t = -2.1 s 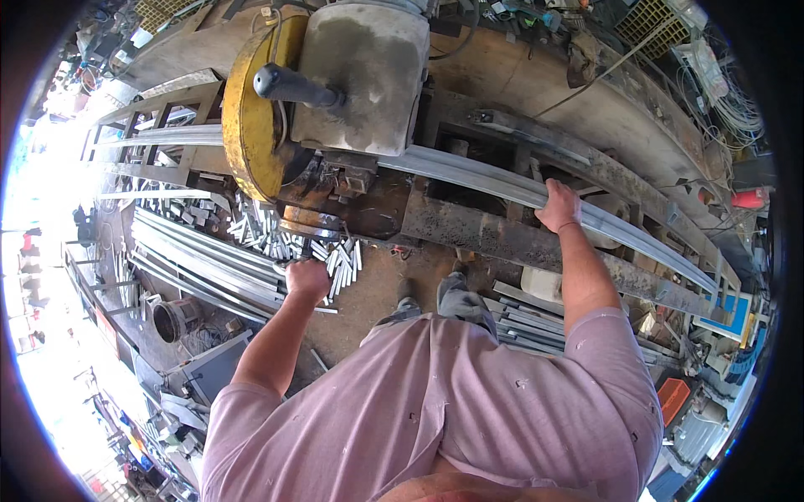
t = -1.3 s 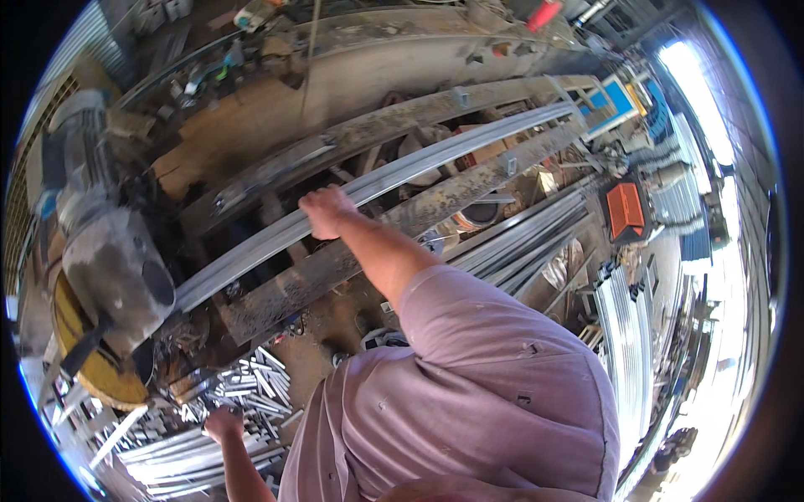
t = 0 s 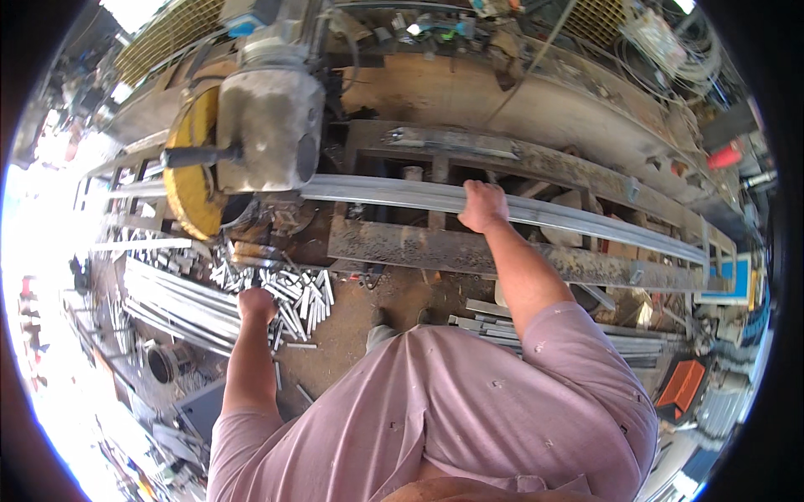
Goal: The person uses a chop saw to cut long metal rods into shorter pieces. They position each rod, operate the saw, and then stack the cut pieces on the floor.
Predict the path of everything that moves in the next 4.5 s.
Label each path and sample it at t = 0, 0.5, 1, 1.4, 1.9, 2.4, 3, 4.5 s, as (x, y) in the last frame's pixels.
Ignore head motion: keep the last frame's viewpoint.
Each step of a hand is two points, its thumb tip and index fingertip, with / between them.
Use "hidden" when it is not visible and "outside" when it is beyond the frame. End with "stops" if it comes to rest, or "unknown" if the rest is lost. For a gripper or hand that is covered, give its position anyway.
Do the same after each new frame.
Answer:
square steel tube: (515, 205) (454, 192) (443, 191) stops
square steel tube: (514, 215) (452, 203) (442, 201) stops

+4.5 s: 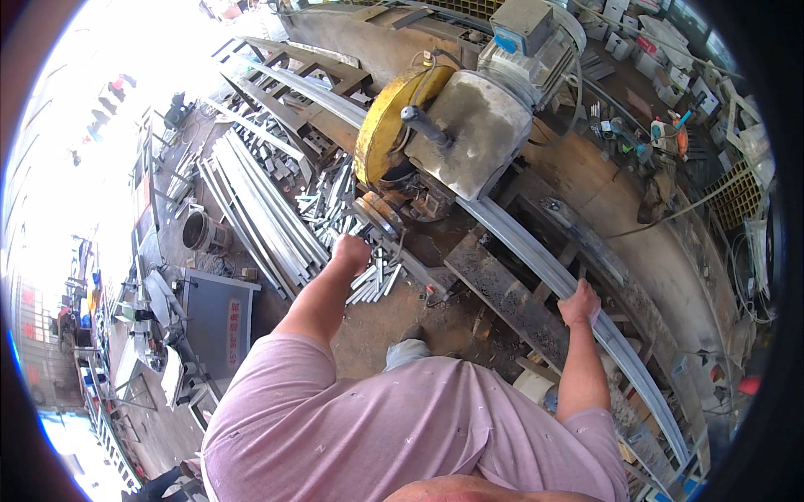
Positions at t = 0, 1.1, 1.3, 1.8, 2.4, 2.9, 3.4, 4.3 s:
square steel tube: (557, 269) (557, 269) (558, 269) (560, 270) (560, 271) (561, 270) (564, 271) (583, 294)
square steel tube: (549, 276) (550, 277) (551, 277) (553, 278) (553, 279) (554, 278) (556, 279) (575, 303)
left hand: (357, 263)/(356, 260) (358, 263)/(357, 259) (359, 262)/(357, 259) (358, 263)/(357, 259) (358, 263)/(357, 259) (359, 263)/(357, 260) (363, 261)/(363, 260) (372, 271)/(369, 263)
right hand: (566, 299)/(578, 286) (569, 298)/(580, 284) (569, 298)/(580, 284) (569, 297)/(580, 285) (569, 298)/(580, 285) (569, 297)/(580, 286) (570, 299)/(584, 283) (546, 364)/(563, 361)

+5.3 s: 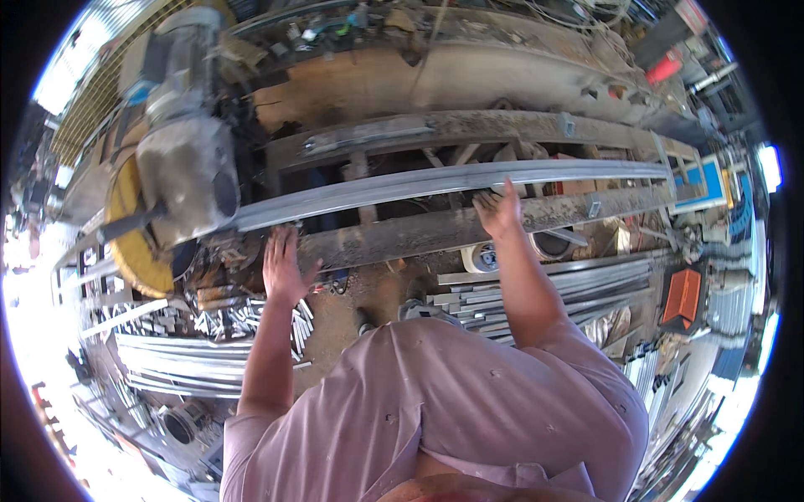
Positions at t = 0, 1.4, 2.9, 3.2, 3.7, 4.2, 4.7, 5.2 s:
square steel tube: (465, 172) (590, 263) (547, 300) (587, 313) (610, 318) (594, 316) (561, 317) (566, 324)
square steel tube: (465, 183) (591, 277) (547, 311) (584, 328) (607, 335) (591, 329) (561, 326) (565, 334)
left hand: (313, 262)/(291, 230) (300, 288)/(298, 258) (466, 334)/(476, 284) (382, 316)/(375, 282) (323, 358)/(308, 343) (325, 340)/(310, 326) (304, 361)/(291, 353) (405, 338)/(402, 322)
right hand: (507, 176)/(489, 191) (640, 249)/(631, 243) (513, 300)/(503, 299) (598, 306)/(585, 299) (622, 311)/(613, 301) (598, 308)/(588, 301) (547, 316)/(535, 311) (571, 322)/(562, 316)

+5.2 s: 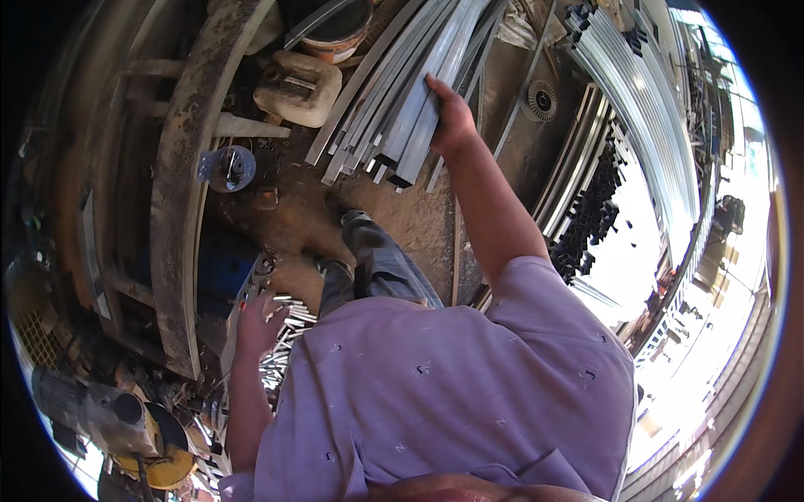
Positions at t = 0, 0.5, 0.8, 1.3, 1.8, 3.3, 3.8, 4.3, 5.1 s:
square steel tube: (418, 90) (450, 74) (465, 86) (497, 80) (545, 58) (439, 75) (420, 76) (374, 95) (359, 109)
square steel tube: (435, 100) (467, 97) (484, 105) (520, 101) (572, 90) (473, 112) (474, 117) (473, 151) (422, 154)
left hand: (287, 308)/(275, 293) (458, 100)/(454, 116) (493, 116)/(479, 128) (538, 111)/(515, 123) (608, 80)/(578, 91) (384, 166)/(380, 174) (363, 182)/(359, 181) (328, 188)/(318, 183) (335, 166)/(322, 161)
right hand: (428, 76)/(411, 83) (469, 53)/(447, 53) (484, 51)/(464, 52) (514, 38)/(492, 35) (562, 17)/(534, 10) (451, 135)/(444, 151) (448, 157)/(447, 165) (448, 185)/(451, 186) (401, 190)/(405, 189)

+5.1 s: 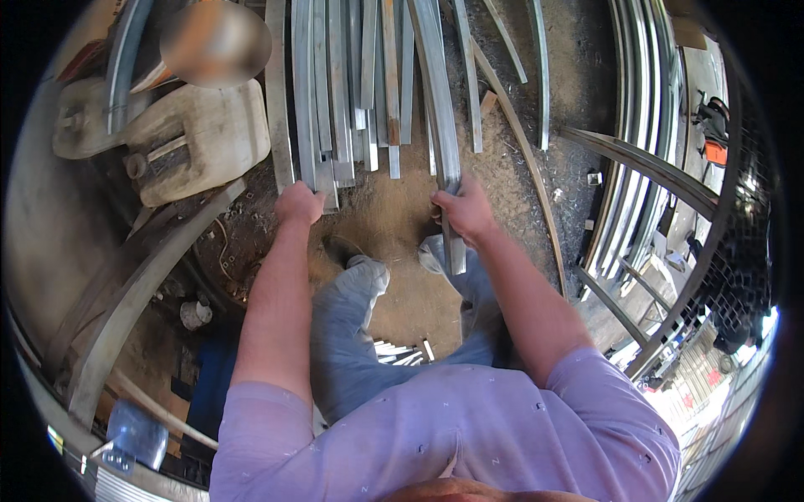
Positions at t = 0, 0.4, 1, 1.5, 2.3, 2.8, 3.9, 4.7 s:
square steel tube: (305, 94) (312, 64) (355, 49) (394, 76) outside outside (358, 38) (304, 26)
square steel tube: (440, 113) (437, 90) (452, 86) (427, 79) outside outside (399, 42) (331, 26)
left hand: (321, 194)/(303, 195) (327, 165)/(311, 165) (383, 103)/(377, 99) (428, 129)/(430, 125) (698, 50)/(638, 39) outside (401, 199)/(394, 172) (356, 314)/(304, 293)
right hand: (434, 194)/(440, 184) (432, 183)/(435, 182) (460, 134)/(451, 144) (470, 65)/(437, 68) unknown

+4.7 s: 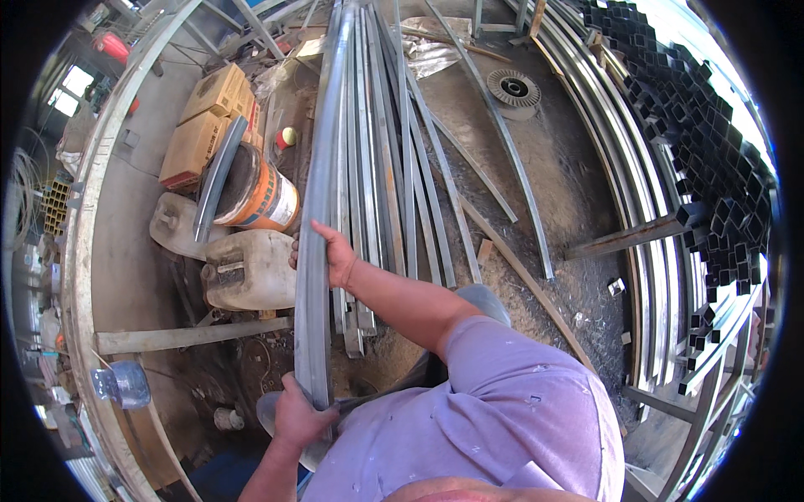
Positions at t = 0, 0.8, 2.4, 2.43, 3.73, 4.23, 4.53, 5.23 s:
square steel tube: (315, 201) (367, 186) (530, 197) (515, 156) stops
square steel tube: (328, 201) (380, 190) (542, 193) (523, 154) stops
thin steel tube: (502, 129) (502, 129) hidden hidden (457, 166) (400, 190) (395, 218) (348, 246)
left hand: (334, 409)/(295, 382) (357, 348)/(333, 317) (363, 361)/(353, 342) (365, 363)/(355, 344) (408, 296)/(401, 288) (413, 320)/(401, 317) (410, 336)/(397, 330) (367, 303)/(356, 300)
right hand: (312, 218)/(294, 238) (384, 162)/(360, 181) (563, 272)/(580, 261) (566, 272)/(582, 262) (461, 250)/(457, 255) (410, 217)/(403, 230) (395, 232)/(396, 246) (419, 210)/(411, 226)

